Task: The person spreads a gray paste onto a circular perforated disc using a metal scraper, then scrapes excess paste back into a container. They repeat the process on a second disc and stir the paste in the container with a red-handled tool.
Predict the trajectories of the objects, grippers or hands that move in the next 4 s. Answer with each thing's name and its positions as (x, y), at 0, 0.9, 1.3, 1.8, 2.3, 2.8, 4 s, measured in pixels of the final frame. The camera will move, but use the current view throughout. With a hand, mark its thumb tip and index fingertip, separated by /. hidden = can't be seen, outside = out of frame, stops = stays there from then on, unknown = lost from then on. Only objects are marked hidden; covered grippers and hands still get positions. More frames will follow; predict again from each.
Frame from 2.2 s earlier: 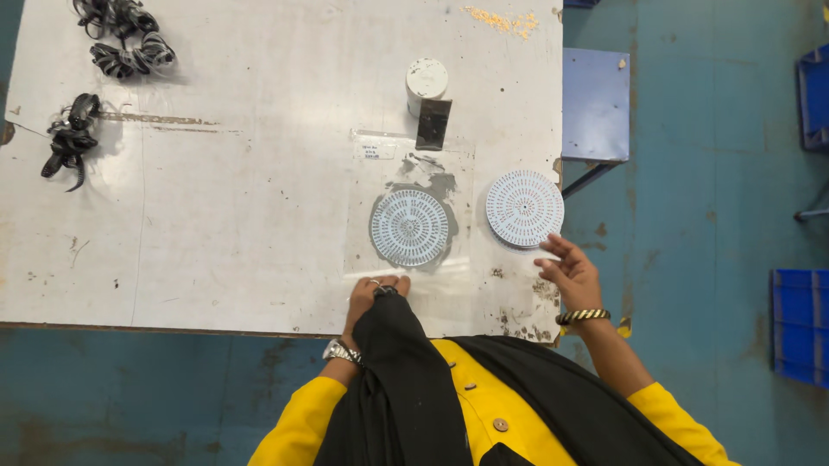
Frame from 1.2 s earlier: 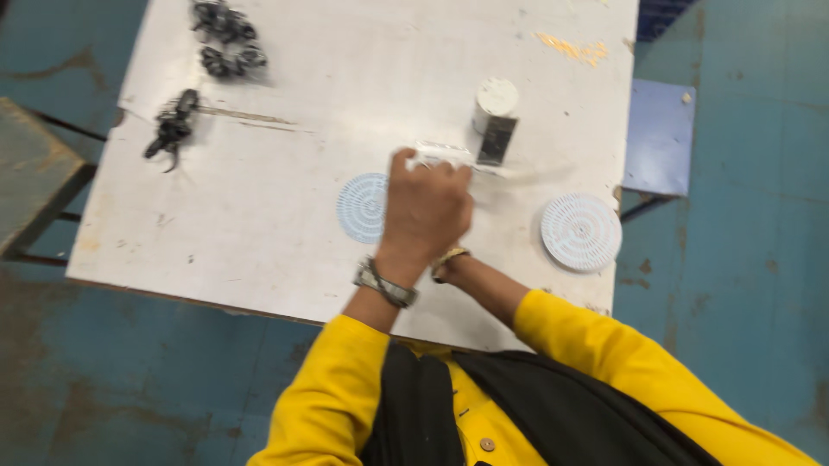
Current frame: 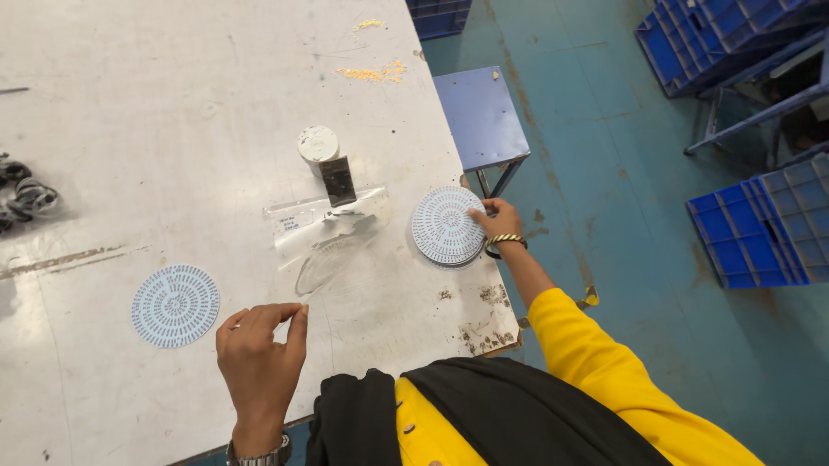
pale blue perforated disc: (449, 224) (357, 276) (354, 279) stops
clear plastic stencil sheet: (332, 249) (337, 257) (342, 268) (347, 280) stops
white paste jar: (319, 150) (319, 150) (319, 150) (319, 150) (319, 150) (319, 150) (328, 181)
white jar lid: (317, 142) (317, 142) (317, 142) (317, 142) (317, 142) (317, 142) (327, 165)
left hand: (303, 309)/(296, 313) (325, 298)/(322, 302) (339, 322)/(334, 325) (367, 355)/(359, 341) (307, 271)/(297, 253) (332, 317)/(323, 304) (358, 196)/(321, 166)
right hand: (465, 208)/(477, 200) (426, 309)/(414, 291) (396, 297)/(394, 260) (594, 204)/(582, 203) unknown

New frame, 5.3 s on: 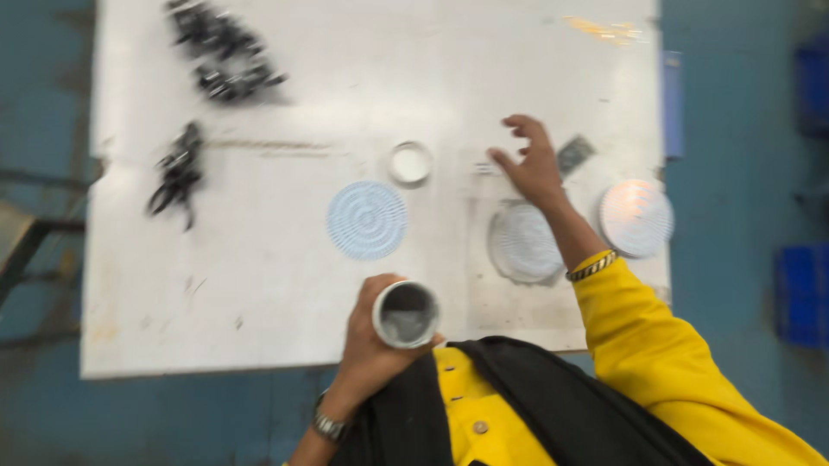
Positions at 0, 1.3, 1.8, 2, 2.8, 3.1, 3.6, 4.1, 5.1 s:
white paste jar: (404, 317) (478, 293) stops
dark metal scraper: (573, 155) (573, 155) (573, 155) (573, 155) (573, 155) (573, 155) (573, 155) (573, 155) (545, 182)
left hand: (442, 337)/(407, 282) (480, 306)/(457, 283) (472, 298)/(436, 268) (461, 307)/(383, 267) outside outside (649, 75)/(695, 93) (349, 349)/(327, 327) (438, 331)/(418, 298)
right hand: (492, 153)/(509, 122) (507, 156)/(498, 157) (515, 168)/(488, 162) (538, 167)/(500, 147) outside outside outside (533, 167)/(516, 145) (540, 202)/(524, 171)

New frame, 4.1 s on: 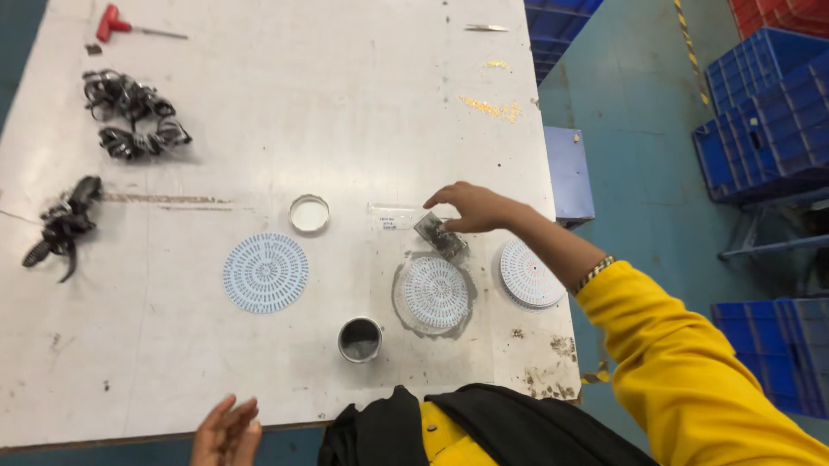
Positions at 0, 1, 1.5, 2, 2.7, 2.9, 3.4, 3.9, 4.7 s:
dark metal scraper: (437, 234) (437, 234) (435, 232) (454, 222) (457, 211) (461, 211) (469, 200) (457, 217) (429, 217)
left hand: (259, 415)/(237, 391) (353, 391)/(333, 355) (359, 386)/(338, 351) (367, 382)/(339, 343) (389, 350)/(355, 314) stops
right hand: (445, 225)/(430, 206) (456, 258)/(441, 229) (454, 259)/(437, 227) (472, 236)/(462, 213) (470, 211)/(464, 207) (473, 210)/(466, 208) (482, 203)/(480, 198) (469, 210)/(463, 210) (435, 207)/(427, 222)

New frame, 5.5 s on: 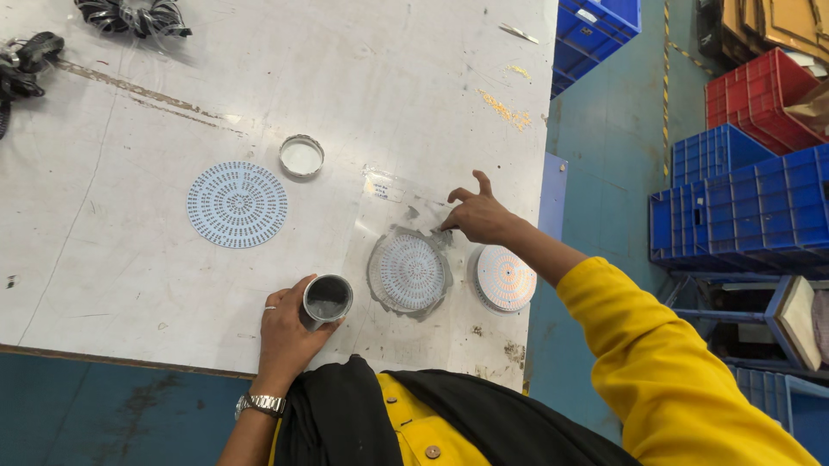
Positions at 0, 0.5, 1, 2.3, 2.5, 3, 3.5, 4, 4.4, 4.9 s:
white paste jar: (326, 299) (330, 298) (349, 324) (354, 310) (357, 301) (396, 291) (421, 291) stops
dark metal scraper: (444, 228) (463, 244) (398, 221) (479, 236) (491, 258) (465, 301) (472, 297) (461, 292) (442, 290) (445, 290)
left hand: (340, 321)/(315, 279) (347, 317)/(321, 275) (366, 343)/(343, 300) (365, 332)/(352, 288) (372, 323)/(360, 278) (406, 317)/(394, 266) (431, 312)/(416, 260) stops
right hand: (459, 222)/(444, 233) (470, 237)/(458, 245) (407, 214)/(395, 226) (482, 244)/(470, 229) (491, 266)/(484, 248) (467, 313)/(458, 285) (470, 308)/(465, 278) (462, 310)/(455, 283) (454, 309)/(444, 295) (456, 306)/(444, 293)

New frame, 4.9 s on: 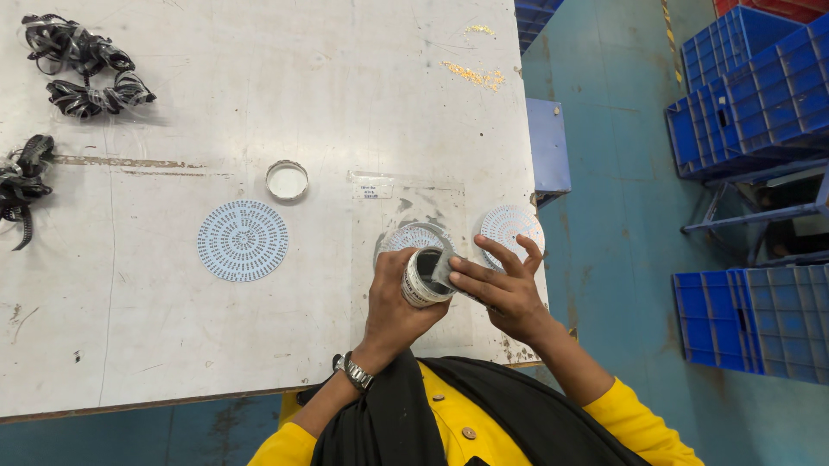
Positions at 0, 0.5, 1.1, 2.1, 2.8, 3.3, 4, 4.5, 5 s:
clear plastic stencil sheet: (411, 241) (411, 241) (411, 241) (411, 241) (411, 241) (422, 260) (423, 253) (457, 190) (454, 175)
white paste jar: (426, 278) (430, 284) (429, 287) (414, 276) (329, 347) (332, 327) (327, 325) (327, 231) (332, 222)
dark metal scraper: (451, 272) (459, 267) (470, 265) (455, 292) (496, 299) (488, 285) (474, 267) (442, 284) (439, 244)
left hand: (446, 296)/(419, 251) (447, 302)/(426, 258) (447, 305)/(425, 262) (435, 299)/(414, 258) (349, 354)/(329, 323) (347, 331)/(342, 315) (322, 326)/(350, 303) (324, 236)/(352, 204) (330, 225)/(358, 198)
right hand: (466, 283)/(450, 274) (479, 276)/(457, 273) (494, 273)/(470, 269) (469, 304)/(447, 291) (497, 302)/(496, 289) (491, 290)/(480, 282) (492, 263)/(473, 253) (460, 293)/(435, 279) (435, 258)/(435, 243)

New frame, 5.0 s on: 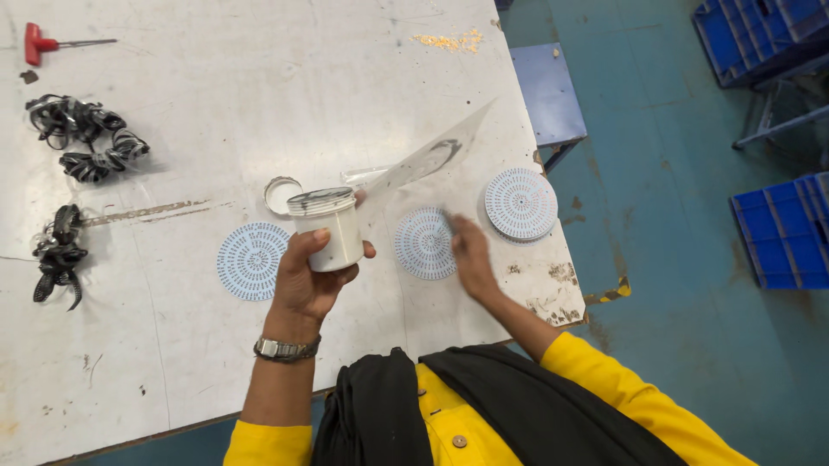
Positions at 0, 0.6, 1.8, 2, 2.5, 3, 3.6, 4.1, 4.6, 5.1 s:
pale blue perforated disc: (429, 243) (334, 282) stops
clear plastic stencil sheet: (427, 158) (429, 169) (423, 248) stops
white paste jar: (328, 229) (344, 239) (400, 342) (406, 338) (412, 329) (414, 330) (409, 332) stops
dark metal scraper: (449, 224) (422, 260) (408, 183) (393, 182) (394, 233) (431, 282) (411, 191) (445, 198) (459, 208) (430, 209)
left hand: (323, 233)/(350, 199) (347, 248)/(368, 229) (415, 351)/(407, 334) (420, 348)/(409, 329) (429, 343)/(410, 321) (428, 348)/(410, 322) (425, 348)/(413, 327) stops
right hand: (448, 239)/(445, 223) (434, 263)/(420, 261) (419, 189)/(405, 178) (405, 187)/(398, 185) (411, 231)/(400, 235) (447, 281)/(436, 283) (426, 184)/(403, 198) (456, 183)/(440, 201) (472, 201)/(452, 216) (445, 196)/(426, 213)

